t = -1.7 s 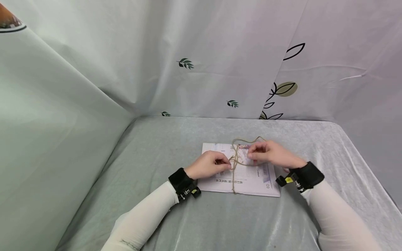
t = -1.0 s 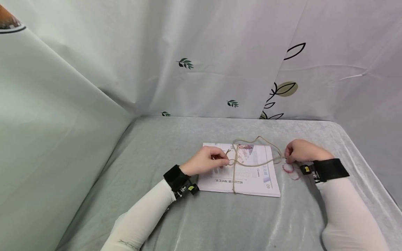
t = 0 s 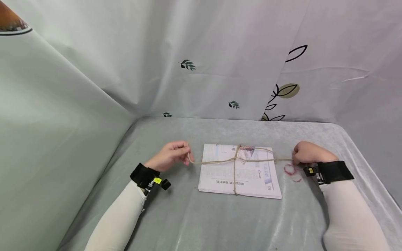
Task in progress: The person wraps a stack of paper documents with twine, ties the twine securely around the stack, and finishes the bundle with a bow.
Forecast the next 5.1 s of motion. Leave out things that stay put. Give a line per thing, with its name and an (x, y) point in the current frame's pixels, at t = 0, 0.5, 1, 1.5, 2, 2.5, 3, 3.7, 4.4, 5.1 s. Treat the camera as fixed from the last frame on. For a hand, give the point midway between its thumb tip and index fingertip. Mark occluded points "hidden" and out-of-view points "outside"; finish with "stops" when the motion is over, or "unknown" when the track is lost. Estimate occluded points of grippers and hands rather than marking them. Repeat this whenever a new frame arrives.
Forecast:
stack of printed papers: (239, 171) (239, 171) (239, 171) (239, 171) (239, 171) (240, 171) (239, 168) (231, 164) stops
left hand: (186, 155) (173, 161) (189, 164) (200, 177) (190, 170) (203, 192) (193, 171) (199, 150) (190, 165) (203, 164)
right hand: (297, 163) (304, 162) (289, 162) (276, 165) (285, 167) (272, 150) (277, 164) (268, 172) (270, 155) (255, 156)

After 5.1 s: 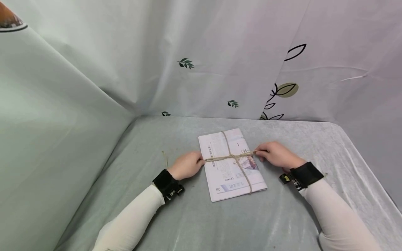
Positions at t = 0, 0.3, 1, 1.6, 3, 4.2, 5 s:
left hand: (202, 164) (203, 161) (200, 159) (196, 159) (196, 150) (204, 134) (224, 144)
right hand: (254, 156) (255, 163) (265, 165) (267, 165) (263, 149) (258, 138) (249, 133)

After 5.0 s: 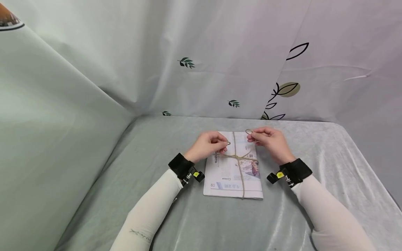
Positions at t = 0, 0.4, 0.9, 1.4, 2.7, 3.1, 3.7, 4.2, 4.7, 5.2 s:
left hand: (225, 145) (230, 150) (229, 149) (228, 150) (231, 156) (223, 153) (209, 152) (195, 153) (189, 155) (185, 155)
right hand: (250, 133) (238, 146) (237, 150) (239, 149) (238, 152) (242, 149) (257, 145) (268, 151) (273, 154) (277, 156)

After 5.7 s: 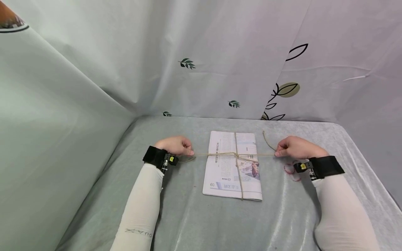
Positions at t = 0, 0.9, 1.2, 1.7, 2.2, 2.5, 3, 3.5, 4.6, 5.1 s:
left hand: (186, 155) (173, 148) (170, 147) (200, 147) (217, 159) (220, 161) (219, 162) (220, 161) (219, 149) (201, 146)
right hand: (277, 157) (281, 148) (283, 148) (262, 144) (251, 150) (252, 150) (250, 143) (246, 140) (243, 147) (238, 150)

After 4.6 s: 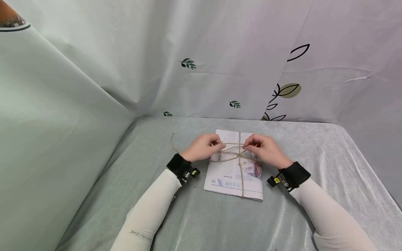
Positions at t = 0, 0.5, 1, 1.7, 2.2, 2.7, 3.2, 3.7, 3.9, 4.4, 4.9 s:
left hand: (220, 149) (201, 146) (200, 167) (207, 170) (224, 173) (221, 162) (225, 163) (223, 165) (220, 156) (226, 152) (227, 157)
right hand: (243, 148) (239, 150) (233, 161) (238, 157) (241, 155) (241, 156) (239, 154) (238, 153) (237, 154) (236, 156) (235, 157)

